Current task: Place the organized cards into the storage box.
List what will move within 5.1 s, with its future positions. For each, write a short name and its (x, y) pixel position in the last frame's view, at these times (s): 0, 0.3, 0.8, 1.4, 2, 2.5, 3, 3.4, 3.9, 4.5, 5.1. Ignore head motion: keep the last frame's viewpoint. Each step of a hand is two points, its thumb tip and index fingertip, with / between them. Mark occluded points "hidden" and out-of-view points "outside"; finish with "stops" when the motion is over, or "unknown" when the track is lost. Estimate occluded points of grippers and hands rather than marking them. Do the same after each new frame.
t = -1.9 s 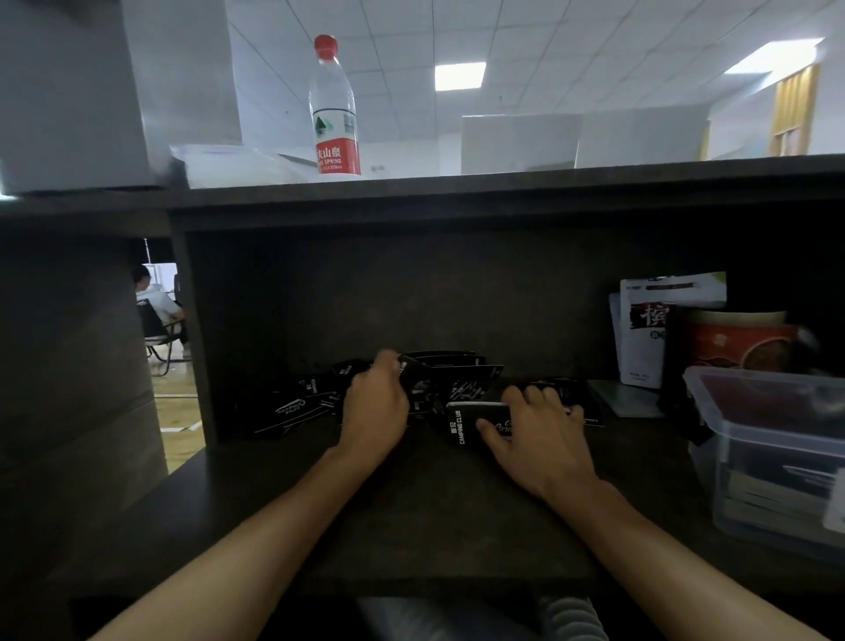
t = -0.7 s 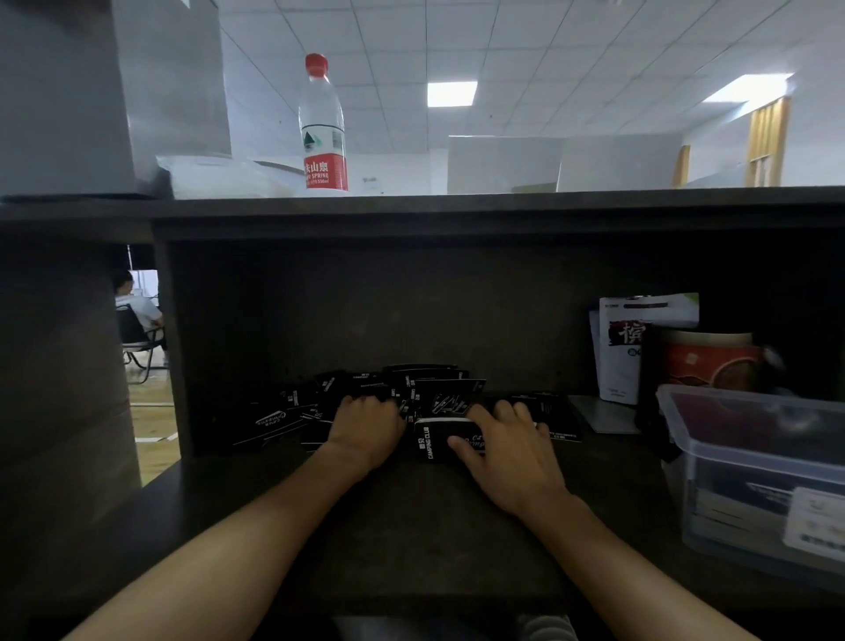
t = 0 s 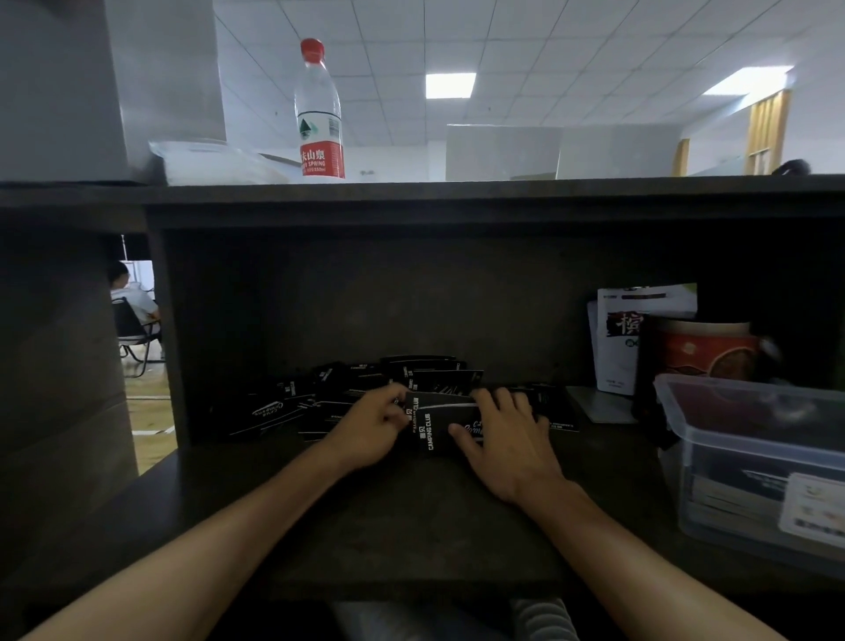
black printed card: hidden hidden hidden hidden hidden (360, 371) (448, 398) hidden hidden hidden hidden
left hand: (402, 419)/(418, 415) (388, 410)/(358, 398) (404, 418)/(368, 392) (375, 420)/(380, 418) (389, 394)/(399, 391) (350, 380)/(357, 374) (384, 386)/(387, 379) (419, 415)/(379, 397) (388, 410)/(388, 378) (403, 391)/(425, 401) (400, 413)/(385, 406)
right hand: (451, 421)/(469, 388) (451, 420)/(468, 397) (451, 421)/(467, 397) (452, 422)/(468, 396) (447, 426)/(460, 397) (444, 432)/(466, 404) (454, 419)/(471, 385) (454, 424)/(469, 401) (453, 423)/(467, 396) (451, 421)/(470, 371) (455, 421)/(467, 393)

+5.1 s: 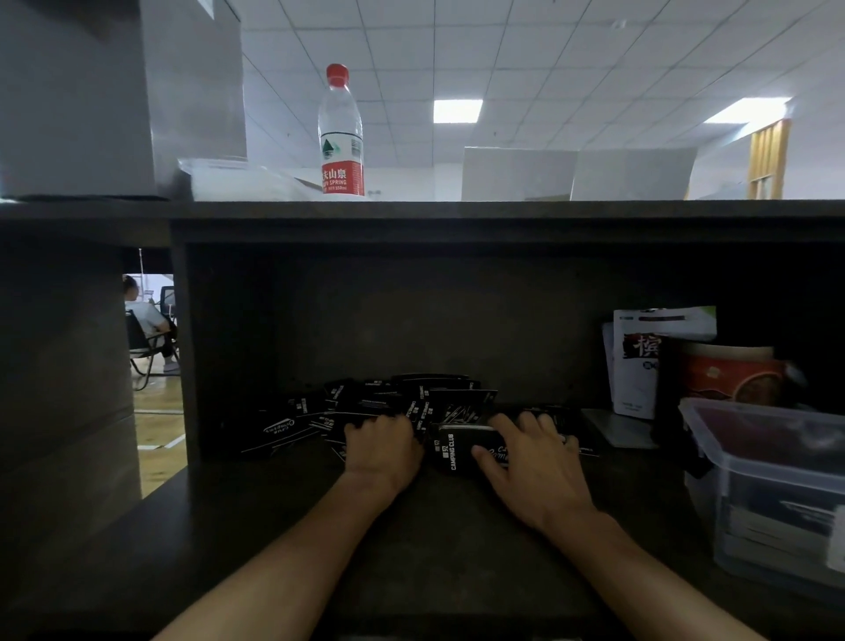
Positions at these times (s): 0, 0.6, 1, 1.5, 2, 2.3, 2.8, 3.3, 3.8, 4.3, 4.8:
left hand: (416, 434)/(400, 426) (417, 414)/(441, 416) (423, 436)/(399, 423) (396, 384)/(411, 391) (418, 435)/(395, 410) (407, 417)/(407, 407) (416, 423)/(434, 425) (427, 430)/(413, 406) (429, 430)/(400, 421) (419, 422)/(430, 403) (430, 437)/(392, 423)
right hand: (474, 442)/(486, 414) (474, 444)/(482, 407) (474, 443)/(482, 415) (473, 443)/(490, 415) (473, 443)/(483, 413) (473, 443)/(484, 413) (469, 444)/(488, 392) (473, 443)/(481, 412) (472, 443)/(480, 411) (471, 444)/(495, 389) (473, 444)/(482, 413)

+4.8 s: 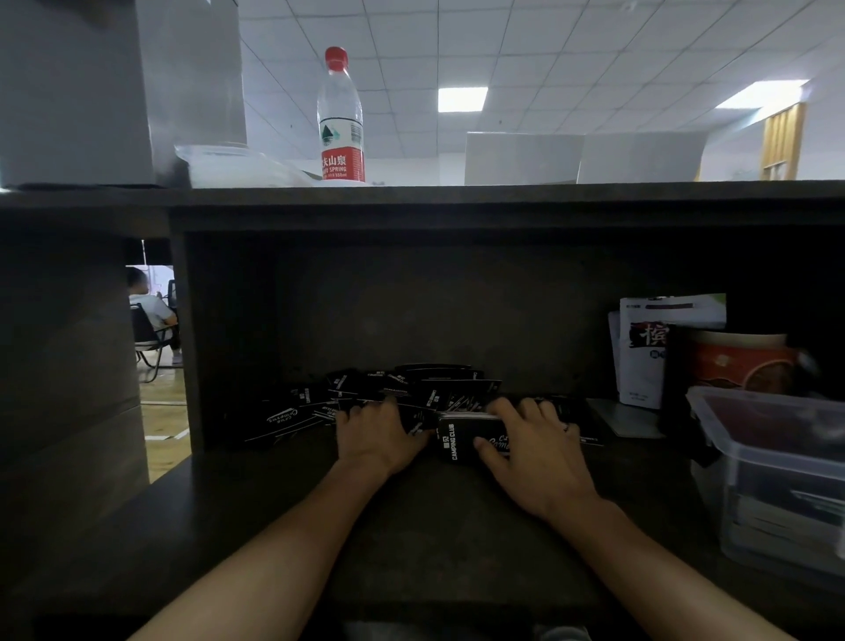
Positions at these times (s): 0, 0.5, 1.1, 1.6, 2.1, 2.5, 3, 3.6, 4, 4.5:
black printed card: (383, 404) (387, 378) (464, 411) hidden hidden hidden hidden hidden hidden hidden
left hand: (432, 426)/(395, 413) (364, 366)/(366, 361) (430, 419)/(464, 411) (431, 417)/(423, 391) (416, 401)/(433, 402) (440, 433)/(418, 416) (395, 392)/(390, 343) (393, 396)/(399, 388) (404, 409)/(386, 394) (383, 409)/(374, 402)
right hand: (475, 433)/(485, 402) (476, 432)/(486, 403) (475, 432)/(487, 395) (476, 432)/(488, 398) (474, 434)/(495, 370) (479, 430)/(488, 395) stops

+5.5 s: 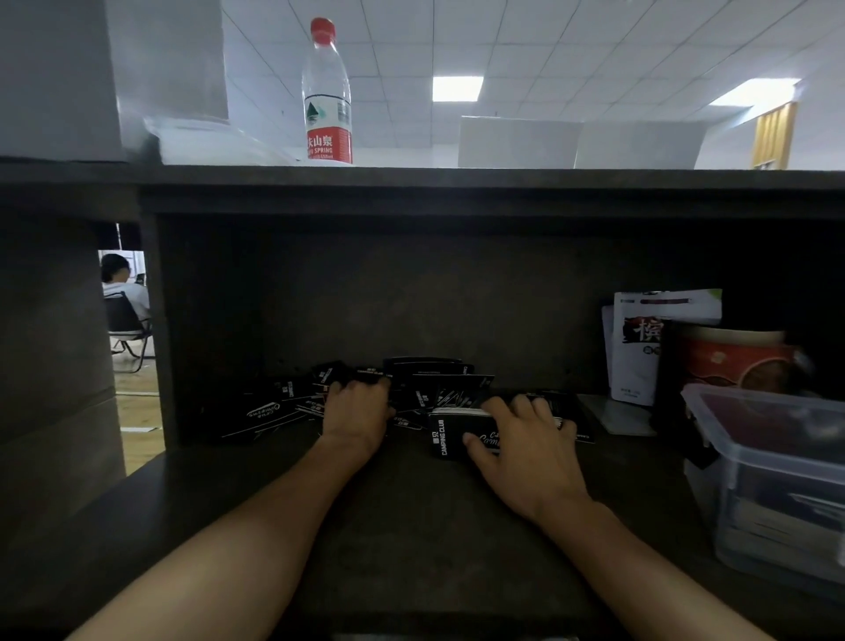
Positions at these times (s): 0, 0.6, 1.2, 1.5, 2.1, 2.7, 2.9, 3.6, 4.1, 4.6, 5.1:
stack of black cards: (485, 434) (486, 434) (485, 434) (509, 448) stops
black printed card: (370, 379) (406, 378) hidden hidden hidden hidden hidden hidden hidden hidden hidden
black printed card: hidden hidden hidden hidden hidden (442, 396) (435, 403) (484, 413) hidden hidden hidden
black printed card: hidden hidden hidden hidden hidden hidden hidden hidden hidden (444, 395) (497, 406)
left hand: (389, 398)/(383, 380) (403, 384)/(373, 333) (436, 424)/(442, 398) (451, 430)/(418, 405) (414, 434)/(394, 401) (399, 392)/(409, 379) (393, 383)/(412, 378) (441, 423)/(473, 412) (429, 418)/(395, 397) (396, 388)/(409, 376) (452, 413)/(467, 406)
right hand: (464, 427)/(479, 397) (466, 428)/(480, 397) (468, 427)/(483, 398) (490, 446)/(500, 410) (492, 445)/(500, 405) (492, 444)/(500, 405) (491, 443)/(501, 405) (493, 438)/(508, 394) (494, 440)/(505, 398) (493, 440)/(506, 400) (491, 442)/(512, 381)

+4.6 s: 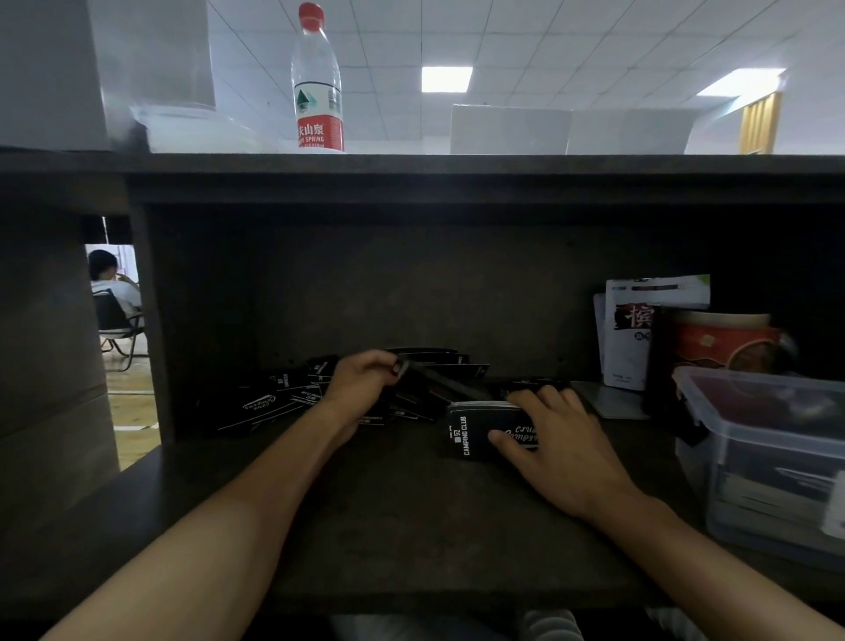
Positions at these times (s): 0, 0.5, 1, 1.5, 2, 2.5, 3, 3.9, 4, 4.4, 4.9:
stack of black cards: (504, 431) (504, 430) (506, 427) (507, 429) (507, 428) (502, 427) (460, 421) (464, 420) (464, 420) (461, 418) (455, 422)
black printed card: (441, 383) (493, 393) hidden hidden hidden hidden hidden hidden hidden hidden hidden
black printed card: hidden hidden hidden hidden (421, 408) (491, 392) hidden hidden hidden hidden hidden
black printed card: hidden hidden hidden hidden hidden hidden hidden (342, 365) (346, 376) (450, 391) hidden
left hand: (393, 378)/(406, 366) (449, 400)/(464, 393) (393, 380)/(379, 381) (438, 405)/(432, 404) (415, 410)/(416, 403) (465, 371)/(488, 403) (425, 346)/(452, 379) (341, 395)/(348, 392) (351, 398)/(360, 392) (408, 385)/(441, 389) (330, 415)/(337, 388)
right hand: (490, 425)/(502, 386) (488, 427)/(508, 367) (489, 423)/(501, 382) (490, 425)/(502, 383) (491, 423)/(501, 383) (487, 426)/(507, 370) (441, 420)/(461, 382) (444, 416)/(462, 383) (443, 416)/(463, 383) (439, 418)/(469, 355) (438, 420)/(455, 388)

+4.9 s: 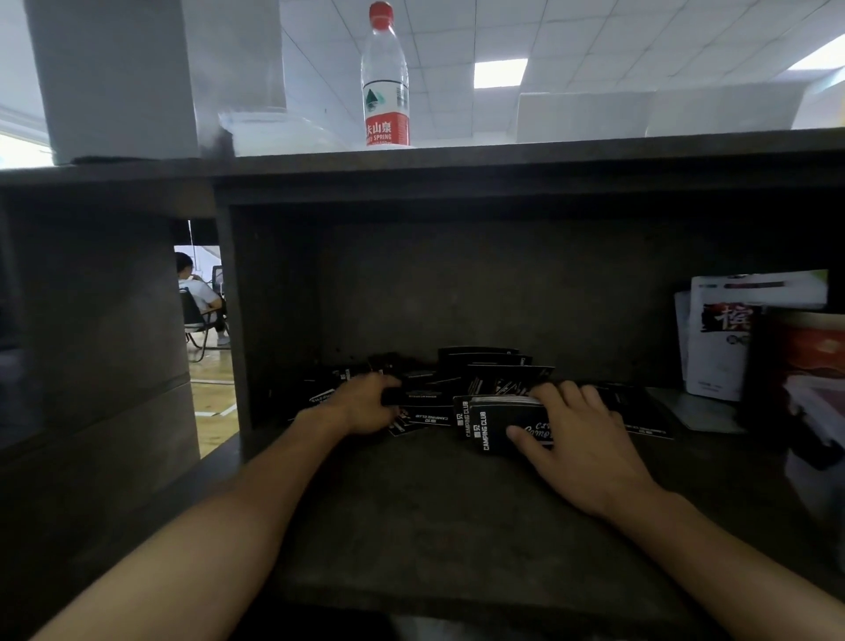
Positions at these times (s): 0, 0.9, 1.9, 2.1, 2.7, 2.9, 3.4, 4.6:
black printed card: hidden hidden hidden hidden (437, 340) (500, 391) hidden hidden
left hand: (393, 411)/(398, 385) (472, 359)/(491, 376) (461, 383)/(474, 396) (403, 399)/(391, 364) (397, 347)/(403, 342) (453, 405)/(463, 387) (367, 388)/(362, 366) (497, 373)/(517, 394)
right hand: (508, 422)/(524, 390) (507, 421)/(521, 386) (508, 423)/(519, 382) (509, 423)/(518, 382) (508, 422)/(519, 378) (506, 421)/(525, 364) (507, 422)/(522, 379) (501, 426)/(521, 376)

